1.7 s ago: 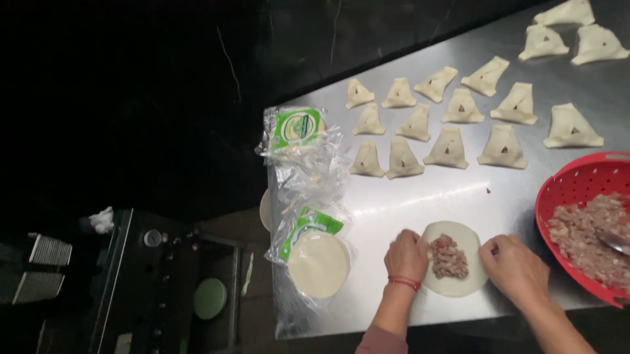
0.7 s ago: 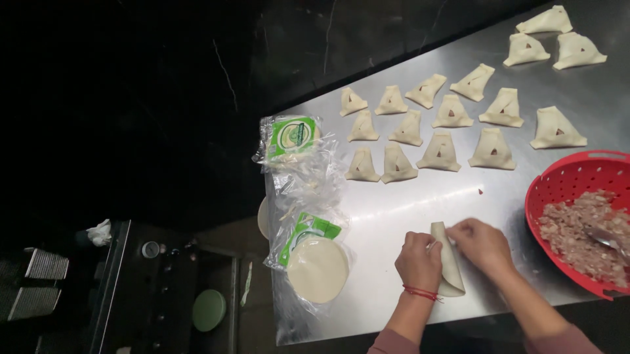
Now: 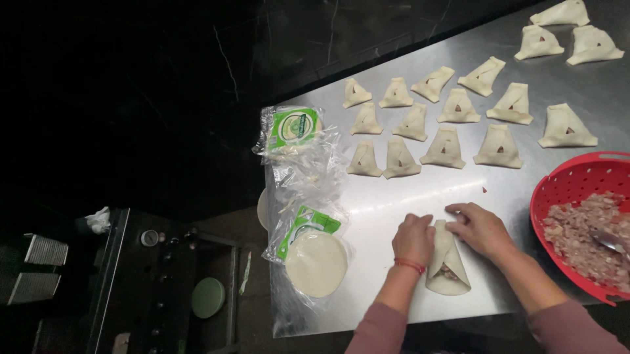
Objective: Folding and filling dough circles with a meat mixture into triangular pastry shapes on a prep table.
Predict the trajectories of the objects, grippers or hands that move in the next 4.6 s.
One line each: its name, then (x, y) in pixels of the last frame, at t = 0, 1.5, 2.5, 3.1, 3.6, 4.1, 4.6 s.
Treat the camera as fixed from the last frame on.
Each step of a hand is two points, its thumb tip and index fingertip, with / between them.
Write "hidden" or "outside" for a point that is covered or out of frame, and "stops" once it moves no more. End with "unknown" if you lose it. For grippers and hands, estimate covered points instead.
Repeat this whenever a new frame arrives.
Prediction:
filled dough pastry: (446, 260) (447, 260) (448, 259) (454, 260) (394, 203) (381, 196) (381, 196)
left hand: (432, 226)/(431, 218) (438, 277)/(435, 270) (433, 276)/(423, 260) (455, 262)/(444, 247) (384, 190)/(380, 190) (331, 246)/(318, 235) (295, 270)/(289, 264)
right hand: (446, 227)/(449, 215) (452, 289)/(460, 275) (467, 281)/(481, 272) (474, 266)/(471, 260) (495, 274)/(490, 268) (497, 265)/(491, 262) (362, 261)/(361, 256)

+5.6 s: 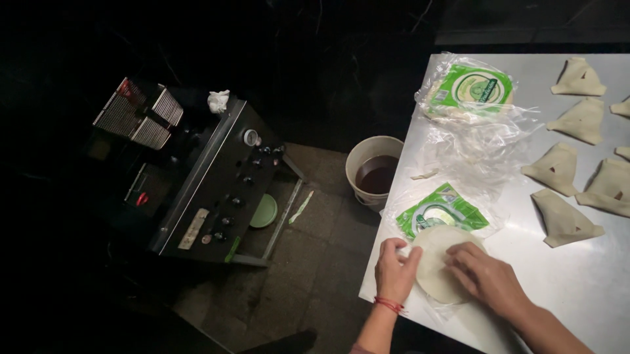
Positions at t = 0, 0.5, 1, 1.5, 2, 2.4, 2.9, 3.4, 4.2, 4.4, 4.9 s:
dough circle pastry: (448, 264) (446, 272) (448, 271) (496, 286) outside outside outside outside stops
clear plastic separator sheet: (446, 265) (519, 267) (490, 156) hidden hidden hidden hidden hidden hidden hidden hidden
clear plastic separator sheet: hidden hidden (444, 312) (503, 304) (472, 164) (505, 164) hidden hidden hidden hidden hidden
left hand: (418, 252)/(408, 248) (405, 262)/(404, 241) (410, 277)/(406, 272) (496, 284)/(503, 285) (461, 177)/(465, 168) (536, 204)/(539, 163) outside outside outside outside outside
right hand: (452, 271)/(449, 261) (549, 260)/(557, 260) (510, 170)/(530, 151) (521, 291)/(503, 279) outside outside outside outside outside outside outside

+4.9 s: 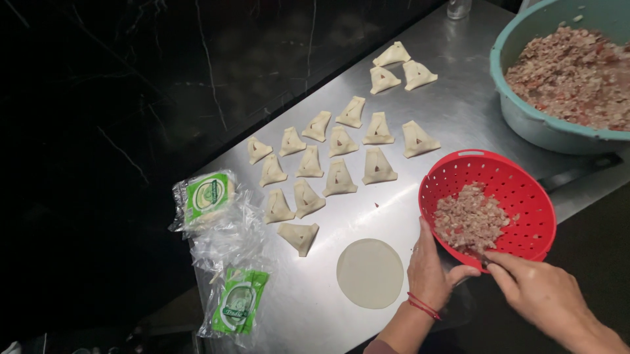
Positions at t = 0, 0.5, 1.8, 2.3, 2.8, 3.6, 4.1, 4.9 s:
metal spoon with dark handle: (480, 256) (489, 234) (379, 290) (506, 227) (485, 245) (471, 257) (488, 244) (497, 224)
left hand: (480, 275)/(416, 219) (461, 271)/(405, 222) (354, 273)/(351, 262) (415, 256)/(402, 236) (441, 248)/(423, 222) (436, 245)/(422, 220) (426, 249)/(410, 226) (347, 271)/(344, 260)
right hand: (489, 271)/(490, 257) (513, 244)/(511, 238) (411, 318)/(405, 295) (526, 247)/(531, 236) (501, 271)/(502, 253) (489, 278)/(493, 264) (517, 259)/(510, 254) (528, 241)/(525, 236)

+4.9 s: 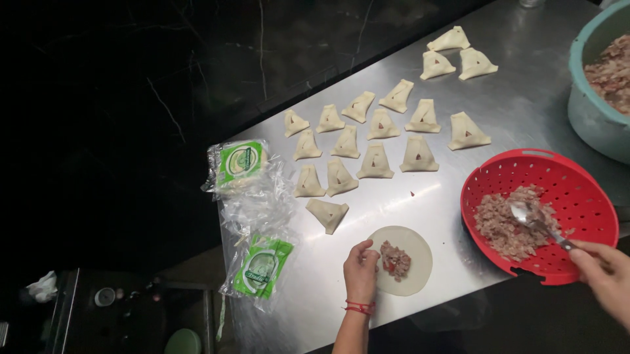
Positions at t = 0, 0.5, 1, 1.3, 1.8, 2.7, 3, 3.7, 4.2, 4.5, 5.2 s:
metal spoon with dark handle: (544, 228) (523, 242) (521, 252) (536, 228) (518, 254) (410, 259) (413, 261) (432, 261) (433, 260) (439, 255) (464, 244)
red plastic colander: (538, 215) (539, 213) (537, 215) (539, 215) (540, 215) (500, 212) stops
left hand: (375, 252)/(373, 242) (487, 251)/(466, 215) (481, 249)/(465, 215) (465, 245)/(448, 219) (476, 238)/(464, 218) (394, 264)/(383, 244) (392, 266)/(384, 248) (398, 259)/(393, 245) (399, 255)/(399, 250) (395, 259)/(394, 254) (397, 248)/(397, 247)
right hand: (573, 252)/(569, 246) (538, 271)/(539, 252) (552, 270)/(541, 267) (558, 249)/(560, 241) (542, 271)/(535, 265) (429, 290)/(425, 271) (432, 294)/(428, 274) (455, 287)/(455, 270) (459, 284)/(458, 269) (465, 282)/(465, 265) (499, 275)/(498, 259)

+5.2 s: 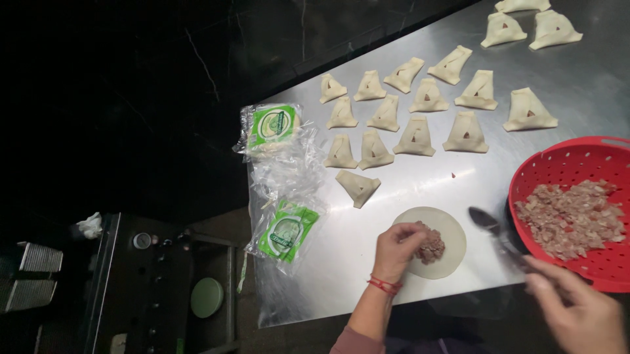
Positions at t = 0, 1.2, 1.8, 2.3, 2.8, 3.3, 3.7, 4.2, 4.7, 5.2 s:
dough circle pastry: (430, 243) (430, 243) (430, 243) (430, 243) (430, 243) (430, 243) (428, 244) (429, 243) (429, 244) (420, 233)
metal spoon with dark handle: (502, 239) (458, 251) (449, 251) (479, 237) outside (604, 236) (585, 225) stops
left hand: (425, 234)/(425, 233) (411, 250)/(406, 247) (410, 238)/(408, 232) (413, 233)/(410, 232) (536, 234)/(548, 218) (442, 228)/(438, 227) (400, 245)/(390, 229) (394, 231)/(392, 226) (404, 240)/(396, 238) (419, 233)/(409, 236)
right hand: (537, 277)/(537, 259) (478, 283)/(480, 266) (470, 277)/(470, 261) (504, 270)/(507, 251) outside (611, 263)/(616, 256) (454, 238)/(462, 225) (456, 229)/(465, 226) (452, 239)/(461, 229) (429, 253)/(433, 242)

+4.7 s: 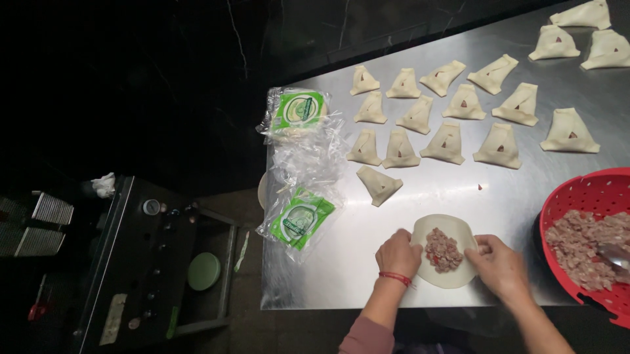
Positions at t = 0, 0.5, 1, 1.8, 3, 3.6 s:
dough circle pastry: (445, 252) (439, 240) (447, 252) (447, 257) (445, 247) (446, 246)
left hand: (419, 244)/(411, 241) (437, 240)/(426, 241) (437, 245)/(441, 241) (433, 223)/(433, 222) (434, 267)/(434, 261) (433, 263)/(419, 248)
right hand: (467, 251)/(477, 242) (444, 261)/(449, 251) (433, 217)/(447, 218) (446, 225)/(443, 223) (461, 278)/(466, 264) (464, 263)/(478, 259)

